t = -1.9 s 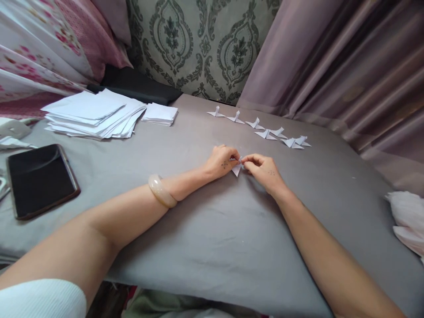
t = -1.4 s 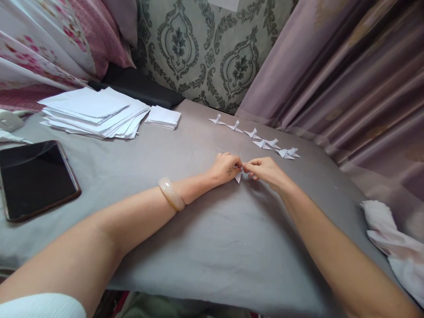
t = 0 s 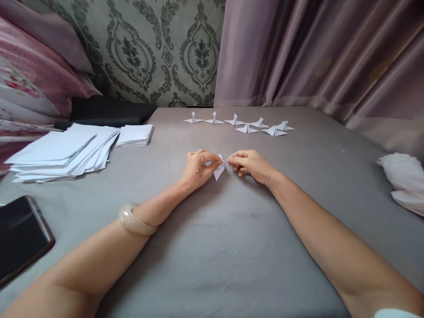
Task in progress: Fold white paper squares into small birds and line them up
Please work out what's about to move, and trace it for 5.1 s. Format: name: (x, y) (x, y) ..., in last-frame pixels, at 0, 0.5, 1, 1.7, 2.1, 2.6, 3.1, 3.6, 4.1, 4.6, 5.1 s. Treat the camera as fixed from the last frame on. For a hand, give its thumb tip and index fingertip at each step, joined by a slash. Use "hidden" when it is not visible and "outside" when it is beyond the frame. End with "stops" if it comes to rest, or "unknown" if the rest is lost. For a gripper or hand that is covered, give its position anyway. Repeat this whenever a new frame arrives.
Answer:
white folded paper bird: (220, 169) (220, 169) (218, 166) (221, 132) (220, 126) (223, 127) stops
left hand: (221, 162)/(223, 165) (221, 163)/(223, 161) (212, 164)/(216, 154) (202, 150)/(204, 144) (203, 150)/(206, 145) (204, 151)/(206, 148) (197, 150)/(200, 149) (200, 150)/(202, 151) (227, 129)/(220, 130) (224, 128)/(222, 129) (224, 127)/(222, 128)
right hand: (227, 162)/(228, 164) (225, 165)/(225, 162) (222, 168)/(223, 169) (226, 135)/(226, 136) (226, 130)/(226, 130) (228, 139)/(226, 140) (233, 161)/(229, 158) stops

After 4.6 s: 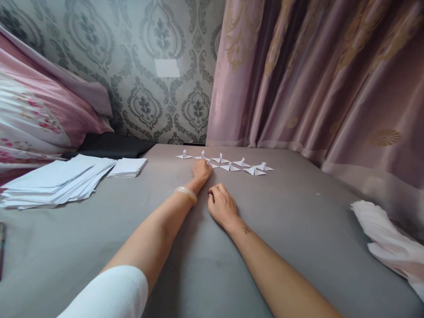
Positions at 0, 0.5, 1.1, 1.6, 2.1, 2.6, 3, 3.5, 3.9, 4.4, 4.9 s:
creased white paper square: hidden hidden hidden hidden hidden hidden hidden (127, 164) (116, 147) (198, 208) (196, 208)
left hand: (208, 165)/(207, 165) (208, 164)/(207, 165) (192, 167)/(190, 166) (129, 164)/(124, 160) (139, 170)/(129, 165) (127, 170)/(128, 167) (127, 175)/(127, 166) (129, 167)/(128, 165) (113, 150)/(118, 153) (190, 197)/(191, 199) (189, 197)/(190, 198)
right hand: (212, 195)/(208, 194) (212, 195)/(208, 193) (212, 195)/(208, 194) (211, 194)/(209, 193) (211, 194)/(208, 193) (211, 194)/(208, 193) (211, 194)/(209, 193) (210, 194)/(209, 193) (211, 194)/(208, 193) (226, 174)/(212, 186) (204, 192)/(205, 196)

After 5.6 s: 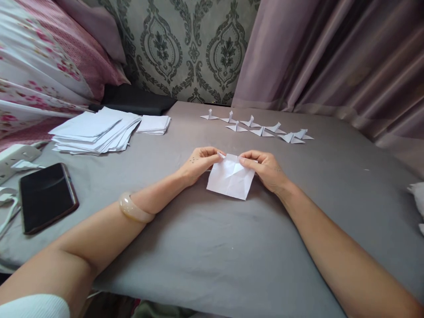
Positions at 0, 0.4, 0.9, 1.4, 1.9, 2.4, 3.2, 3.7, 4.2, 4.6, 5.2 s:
creased white paper square: (231, 177) (230, 178) (229, 179) (227, 181) (227, 178) (227, 170) (229, 170) (231, 172) (228, 166) stops
left hand: (225, 159)/(225, 160) (228, 157)/(226, 160) (220, 160)/(217, 166) (221, 167)/(226, 171) (222, 200)/(223, 173) (223, 177)/(219, 176) (217, 170)/(210, 172) (228, 179)/(227, 172) (223, 163)/(222, 166) (218, 171)/(221, 169) (224, 170)/(220, 173)
right hand: (240, 161)/(239, 163) (237, 163)/(237, 163) (237, 168)/(234, 158) (240, 175)/(232, 179) (236, 193)/(233, 187) (240, 179)/(237, 182) (242, 172)/(249, 181) (247, 175)/(236, 171) (253, 174)/(251, 153) (235, 177)/(232, 178) (236, 173)/(238, 180)

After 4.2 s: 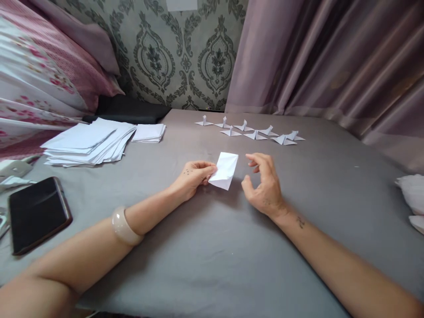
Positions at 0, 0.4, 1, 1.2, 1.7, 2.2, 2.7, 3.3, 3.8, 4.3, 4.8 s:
left hand: (219, 168)/(218, 171) (215, 176)/(218, 174) (220, 174)/(216, 178) (220, 175)/(215, 178) (221, 174)/(225, 179) (221, 174)/(222, 171) (223, 180)/(218, 178) (217, 175)/(220, 176) (216, 174)/(212, 174) (220, 176)/(219, 174) (218, 182)/(221, 183)
right hand: (248, 177)/(245, 157) (232, 181)/(228, 182) (232, 176)/(234, 184) (232, 177)/(234, 184) (233, 178)/(236, 173) (235, 179)/(231, 179) (244, 176)/(239, 168) (230, 183)/(228, 176) (230, 174)/(233, 177) (232, 179)/(223, 171) (233, 182)/(228, 182)

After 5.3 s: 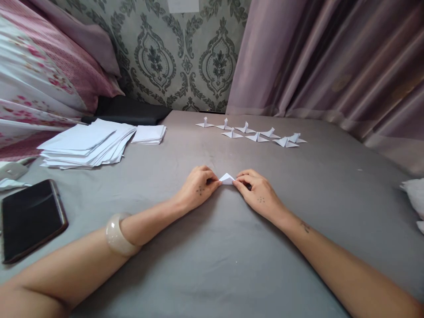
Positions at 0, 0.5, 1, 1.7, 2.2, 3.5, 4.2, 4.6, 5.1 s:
left hand: (220, 182)/(219, 185) (220, 180)/(215, 184) (218, 185)/(223, 189) (215, 187)/(214, 189) (222, 180)/(226, 183) (228, 173)/(221, 172) (227, 172)/(222, 172) (232, 176)/(229, 169) (225, 171)/(228, 175)
right hand: (235, 182)/(233, 186) (234, 180)/(239, 186) (236, 186)/(223, 186) (249, 186)/(239, 189) (242, 176)/(239, 176) (228, 183)/(233, 180) (232, 182)/(233, 178) (233, 177)/(237, 181) (235, 174)/(236, 175)

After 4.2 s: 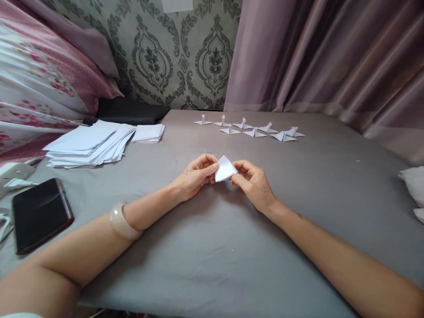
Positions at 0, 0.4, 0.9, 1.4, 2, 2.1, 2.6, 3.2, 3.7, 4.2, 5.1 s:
creased white paper square: (225, 170) (228, 174) (224, 173) (226, 180) (221, 166) (223, 165) (215, 164) (218, 162) stops
left hand: (223, 165)/(218, 165) (227, 168)/(225, 162) (221, 164)/(224, 168) (228, 181)/(234, 180) (219, 164)/(216, 161) (219, 164)/(215, 161) (211, 169)/(204, 150) (215, 172)/(213, 176) (221, 167)/(216, 169) (221, 168)/(217, 168) unknown
right hand: (228, 174)/(229, 171) (229, 170)/(233, 174) (230, 167)/(232, 168) (228, 173)/(226, 170) (232, 165)/(239, 153) (235, 163)/(243, 149) (228, 179)/(225, 177) (231, 177)/(231, 180) (232, 173)/(232, 178) (236, 173)/(235, 172) (233, 180)/(220, 176)

